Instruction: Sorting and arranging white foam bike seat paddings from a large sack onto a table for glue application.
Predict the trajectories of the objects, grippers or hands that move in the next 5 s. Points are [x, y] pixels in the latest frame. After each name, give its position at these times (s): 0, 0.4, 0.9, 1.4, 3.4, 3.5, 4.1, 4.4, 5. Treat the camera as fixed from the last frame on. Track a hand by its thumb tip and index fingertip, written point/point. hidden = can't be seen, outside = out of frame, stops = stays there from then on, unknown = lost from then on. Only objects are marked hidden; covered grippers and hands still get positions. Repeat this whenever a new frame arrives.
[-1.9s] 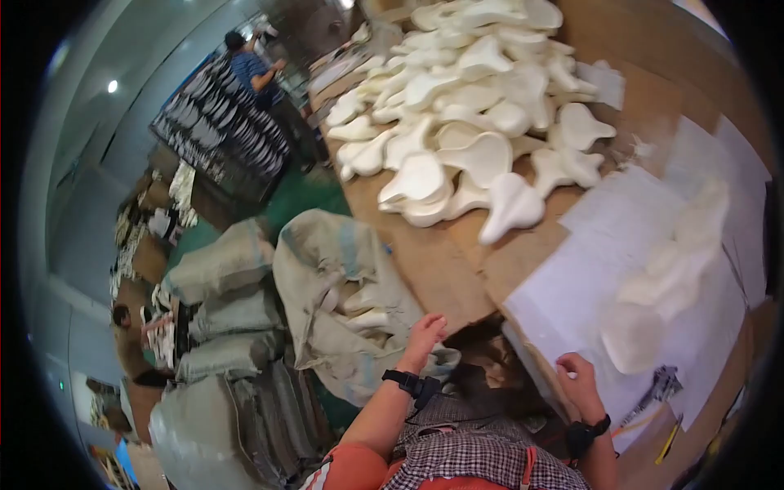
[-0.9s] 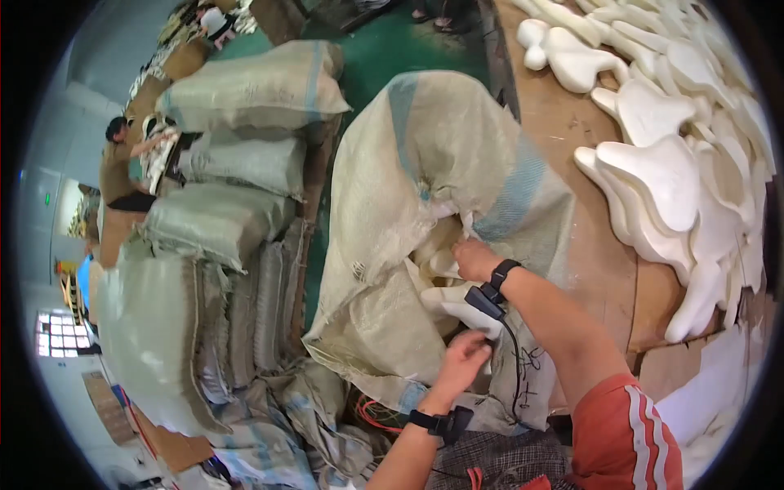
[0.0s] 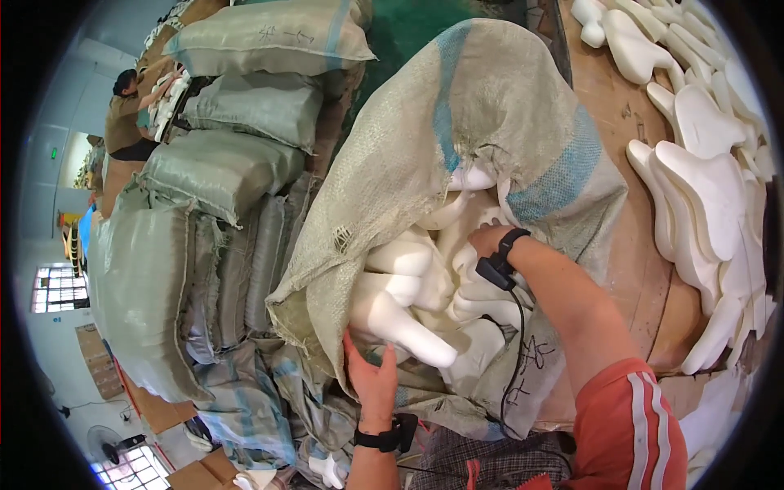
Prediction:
woven sack with blue stripes: [447, 227] [457, 227] [478, 222] [479, 212] stops
stack of white foam seat pads: [475, 263] [496, 275] [487, 255] [475, 249] hidden hidden hidden hidden hidden
left hand: [392, 347]/[347, 326] [389, 354]/[353, 326] [416, 364]/[390, 330] [484, 294]/[451, 279] unknown
right hand: [481, 254]/[474, 244] [508, 292]/[486, 268] [494, 286]/[476, 264] [481, 277]/[461, 255] unknown

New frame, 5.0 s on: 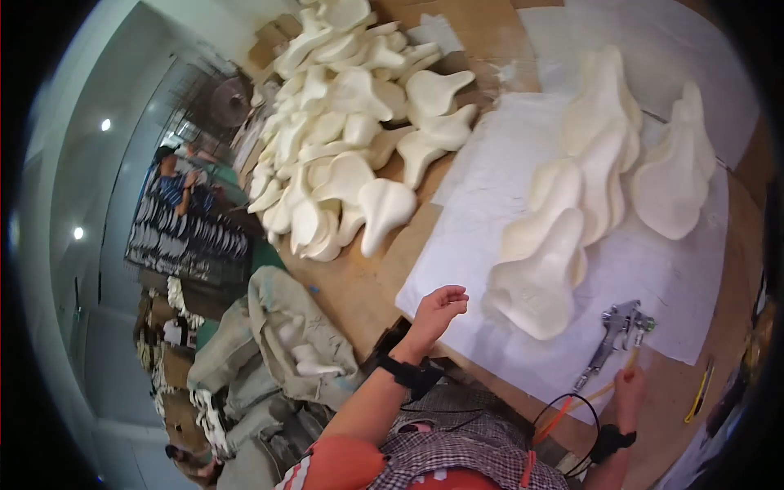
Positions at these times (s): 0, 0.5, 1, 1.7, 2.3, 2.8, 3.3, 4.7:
stack of white foam seat pads: [312, 361] [312, 361] [312, 361] [320, 375] [298, 366] [259, 311] [568, 311] [637, 303]
metal glue spray gun: [620, 328] [693, 366] stops
left hand: [465, 305]/[465, 292] [348, 345]/[350, 342] [310, 343]/[308, 339] [315, 379]/[310, 370] [280, 375]/[275, 369] [266, 344]/[256, 341] [561, 398]/[552, 383] [602, 281]/[609, 274]
right hand: [619, 371]/[623, 379] [684, 359]/[688, 357] [320, 375]/[320, 373] [343, 396]/[356, 385] [318, 374]/[321, 362] [280, 318]/[283, 294] [691, 287]/[685, 238] [659, 280]/[673, 252]

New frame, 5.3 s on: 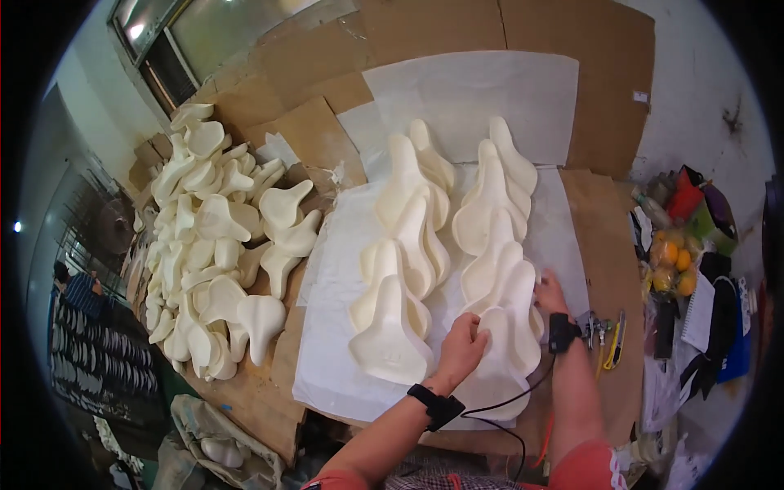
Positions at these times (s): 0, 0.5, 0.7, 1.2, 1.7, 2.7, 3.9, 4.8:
woven sack with blue stripes: [223, 443] [223, 443] [223, 443] [223, 443] [219, 451] [226, 450] [255, 449] [227, 439]
stack of white foam seat pads: [502, 318] [488, 307] [477, 311] stops
stack of white foam seat pads: hidden hidden hidden [209, 451] [209, 451] [207, 437] outside [270, 478]
left hand: [480, 332]/[473, 323] [488, 302]/[474, 281] [413, 322]/[389, 301] [236, 444]/[230, 441] [209, 476]/[210, 480] [237, 457]/[217, 455] outside [255, 485]/[264, 482]
right hand: [526, 284]/[536, 272] [533, 249]/[544, 233] [544, 236]/[545, 220] [267, 389]/[263, 385] [224, 436]/[215, 432] [202, 409]/[186, 398] [245, 353]/[245, 358] outside/[284, 478]

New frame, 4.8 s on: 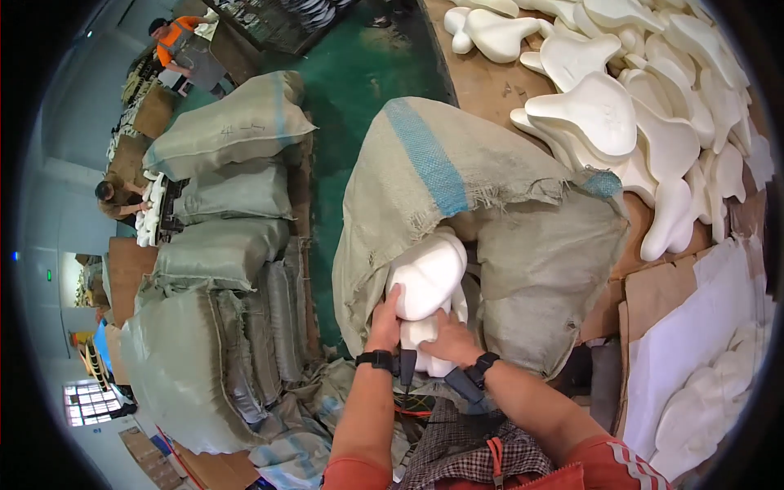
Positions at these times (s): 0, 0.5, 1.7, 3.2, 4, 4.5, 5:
woven sack with blue stripes: [478, 239] [478, 239] [478, 239] [478, 239] [478, 239] [478, 239] [428, 215]
stack of white foam seat pads: [429, 300] [435, 284] [530, 317] [739, 299] stops
stack of white foam seat pads: hidden hidden hidden hidden hidden [411, 252] [426, 240]
left hand: [396, 286]/[402, 284] [406, 267]/[412, 262] [510, 305]/[479, 267] [745, 289]/[744, 273] [565, 271]/[563, 261] [404, 273]/[408, 258] [436, 238]/[429, 224]
right hand: [419, 347]/[441, 316] [433, 351]/[441, 319] [528, 331]/[543, 299] [737, 327]/[740, 319] [721, 358]/[725, 345] [442, 295]/[439, 293] [438, 136]/[433, 130]

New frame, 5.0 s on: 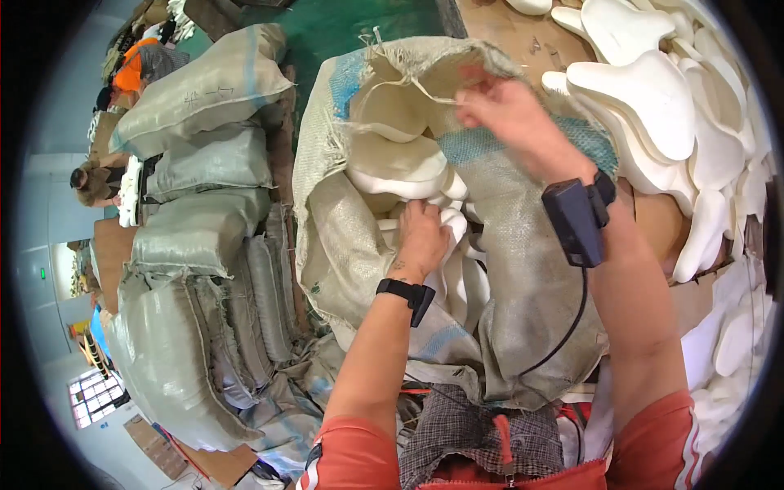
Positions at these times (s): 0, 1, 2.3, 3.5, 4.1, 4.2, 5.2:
woven sack with blue stripes: [447, 227] [437, 222] [491, 240] stops
stack of white foam seat pads: [431, 227] [345, 285] [341, 378] [649, 376] [635, 400] [641, 401] [699, 334]
stack of white foam seat pads: [398, 153] hidden [556, 378] [732, 354] [737, 345] stops
white foam seat pad: hidden hidden hidden [685, 340] [712, 329] [722, 341] [640, 470]
metal glue spray gun: outside outside outside outside outside outside [618, 483]
left hand: [444, 225]/[436, 207] [310, 312]/[299, 286] [282, 390]/[291, 359] [659, 394]/[661, 361] [632, 426]/[650, 373] [635, 429]/[656, 374] [694, 353]/[713, 303]
right hand: [461, 100]/[453, 89] [454, 199]/[459, 186] [594, 428]/[613, 360] unknown

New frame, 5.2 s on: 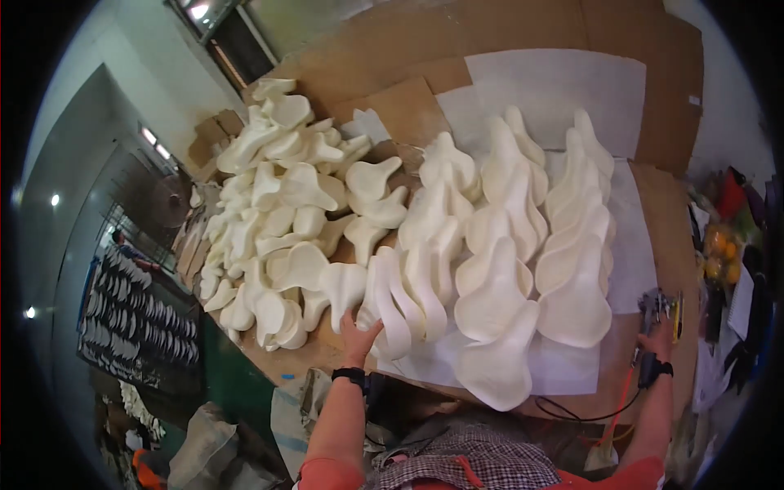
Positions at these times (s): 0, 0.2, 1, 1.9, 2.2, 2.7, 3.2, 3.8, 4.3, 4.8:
stack of white foam seat pads: [402, 300] [398, 300] [416, 307] [421, 281] [422, 282] [421, 278] [410, 302] stops
white foam seat pad: [385, 312] [386, 308] [407, 322] [427, 305] [432, 307] [425, 305] [290, 253] [283, 271] stops
metal glue spray gun: [653, 312] [656, 307] [658, 334] [420, 463] [420, 447] [453, 440] [435, 364] [437, 331] stops
left hand: [380, 324]/[351, 307] [378, 318]/[360, 312] [380, 338]/[374, 334] [380, 334]/[383, 315] [386, 336]/[387, 315] [378, 334]/[381, 315] [335, 299]/[341, 295] [382, 223]/[380, 209] [391, 223]/[379, 217] [372, 219]/[366, 221]
right hand: [641, 338]/[662, 312] [642, 336]/[655, 309] [650, 361]/[660, 349] [413, 485]/[429, 443] [416, 472]/[427, 428] [449, 464]/[463, 420] [431, 388]/[443, 347] [419, 344]/[434, 315] [420, 346]/[439, 316] [414, 347]/[436, 319]

